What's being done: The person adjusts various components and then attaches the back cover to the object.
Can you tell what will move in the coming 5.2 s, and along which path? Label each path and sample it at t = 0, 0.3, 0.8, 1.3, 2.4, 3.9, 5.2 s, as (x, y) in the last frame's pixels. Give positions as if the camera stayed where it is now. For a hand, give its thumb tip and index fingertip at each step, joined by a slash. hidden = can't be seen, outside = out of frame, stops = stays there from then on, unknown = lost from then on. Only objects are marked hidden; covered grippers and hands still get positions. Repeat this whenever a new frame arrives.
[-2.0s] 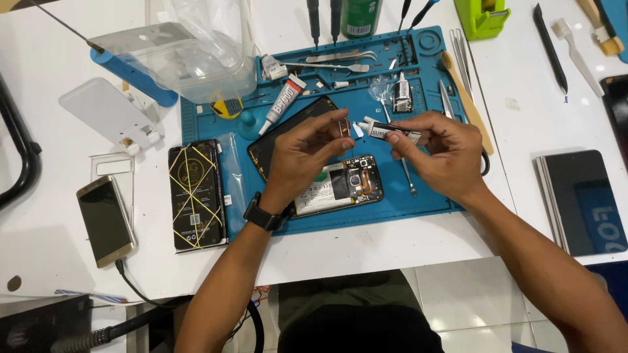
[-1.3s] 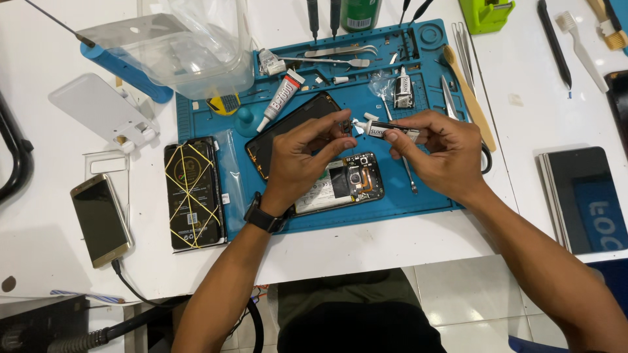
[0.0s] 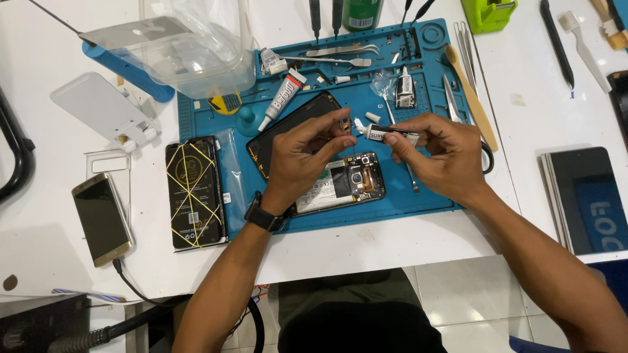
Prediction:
black and white glue tube: (392, 134) (395, 135) (394, 140) (388, 147) (387, 149) (398, 147) (413, 140)
left hand: (354, 142)/(345, 108) (354, 143)/(343, 106) (357, 146)/(345, 111) (356, 142)/(348, 118) (353, 143)/(345, 121) (351, 145)/(339, 123) (356, 154)/(341, 116)
right hand: (392, 137)/(393, 127) (397, 136)/(398, 126) (395, 143)/(400, 134) (389, 151)/(394, 141) (388, 151)/(389, 143) (399, 149)/(401, 140) (413, 142)/(416, 131)

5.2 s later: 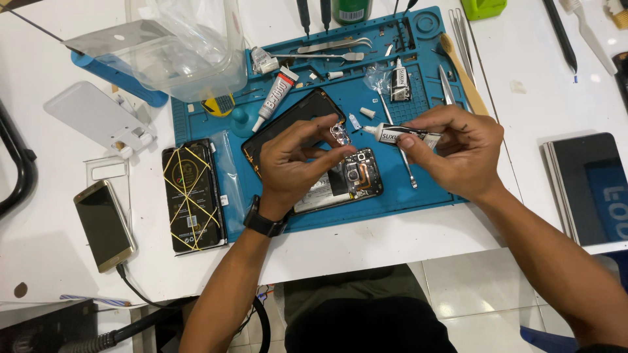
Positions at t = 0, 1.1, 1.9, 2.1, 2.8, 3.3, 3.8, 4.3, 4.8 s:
black and white glue tube: (404, 135) (390, 146) (389, 145) (389, 145) (427, 96) (412, 108) stops
small camera lens cover: (339, 133) (353, 144) (354, 145) (354, 144) (331, 132) (339, 151) (338, 151) (346, 132) (314, 131)
left hand: (348, 152)/(330, 114) (357, 157)/(348, 124) (357, 156)/(349, 126) (357, 157)/(349, 126) (343, 149)/(328, 118) (344, 168)/(341, 134) (343, 166)/(342, 136) (328, 155)/(319, 129) (313, 139)/(306, 124)
right hand: (405, 137)/(409, 126) (394, 146)/(395, 139) (390, 142)/(391, 135) (389, 142)/(391, 135) (432, 105)/(444, 95) (359, 153)/(347, 154) (349, 161)/(338, 159) (348, 142)/(345, 119) (348, 134)/(342, 102)

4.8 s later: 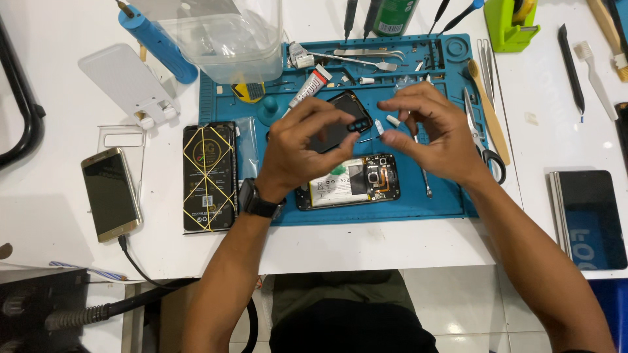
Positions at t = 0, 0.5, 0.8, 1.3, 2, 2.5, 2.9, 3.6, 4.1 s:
small camera lens cover: (358, 125) (341, 120) (347, 123) (361, 111) (337, 106) (345, 112) (354, 121) stops
left hand: (356, 132)/(352, 117) (338, 123)/(333, 113) (341, 126)/(338, 114) (351, 117)/(348, 110) (331, 107)/(339, 95) (347, 120)/(344, 102) (353, 129)/(352, 112) (353, 127)/(354, 116) (352, 127)/(356, 122)
right hand: (383, 134)/(383, 103) (357, 125)/(353, 108) (355, 127)/(353, 117) (363, 115)/(365, 107) (384, 101)/(377, 98) (371, 111)/(370, 112) (370, 113)/(366, 110) (366, 116)/(365, 110) (363, 117)/(364, 111)

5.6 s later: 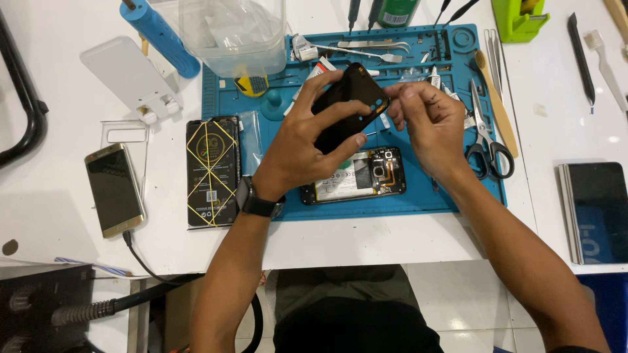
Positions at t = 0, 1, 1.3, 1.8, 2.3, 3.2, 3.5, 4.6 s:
small camera lens cover: (370, 109) (341, 79) (357, 88) (367, 95) (368, 95) (356, 114) (352, 119) (352, 119)
black phone back cover: (336, 113) (336, 130) (342, 138) (349, 141) (348, 141) (330, 99) (326, 114) (317, 122)
left hand: (362, 136)/(366, 110) (309, 99)/(341, 75) (326, 102)/(361, 84) (337, 112)/(365, 92) (339, 112)/(367, 94) (343, 115)/(350, 91) (344, 136)/(344, 76) (339, 142)/(345, 85)
right hand: (406, 91)/(393, 108) (434, 98)/(413, 89) (410, 121)/(399, 91) (379, 147)/(358, 115) (380, 162)/(362, 123) (421, 80)/(416, 76) (402, 121)/(396, 112) (403, 123)/(395, 109)

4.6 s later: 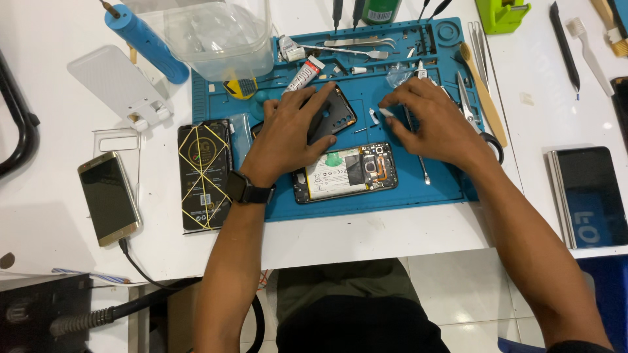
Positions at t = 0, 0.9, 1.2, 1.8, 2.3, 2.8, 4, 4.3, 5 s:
short crumpled glue tube: (421, 72) (421, 72) (421, 72) (421, 72) (421, 72) (418, 75) (345, 114) (385, 83) (393, 82)
left hand: (329, 141)/(332, 84) (343, 128)/(349, 99) (339, 119)/(346, 97) (363, 119)/(370, 112) (344, 121)/(345, 121) (345, 129)/(345, 129) (302, 116)/(310, 103) (301, 115)/(308, 100) (300, 115)/(312, 104)
right hand: (391, 119)/(383, 106) (401, 100)/(399, 96) (398, 99)/(400, 97) (367, 115)/(360, 121) (440, 82)/(435, 64) (409, 86)/(426, 69) (355, 116)/(357, 110) (387, 85)/(392, 77) (433, 104)/(445, 92)

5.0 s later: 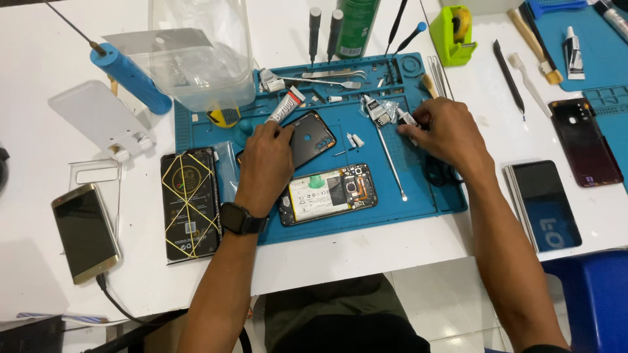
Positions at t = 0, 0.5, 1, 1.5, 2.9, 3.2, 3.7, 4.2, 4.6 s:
black and white glue tube: (407, 120) (338, 130) (337, 140) (336, 140) (336, 145) (335, 145) (335, 141) (393, 101) (392, 112)
left hand: (284, 141)/(295, 131) (283, 140)/(292, 131) (285, 141)/(294, 130) (286, 141)/(293, 130) (285, 142)/(294, 130) (285, 142)/(294, 129) (285, 142)/(294, 130) (316, 140)/(315, 134) (329, 150)/(327, 134)
right hand: (406, 128)/(415, 117) (343, 136)/(343, 118) (340, 136)/(341, 133) (339, 137)/(341, 132) (338, 139)/(339, 136) (337, 138)/(339, 136) (339, 135)/(341, 133) (403, 102)/(409, 100) (341, 144)/(336, 138)

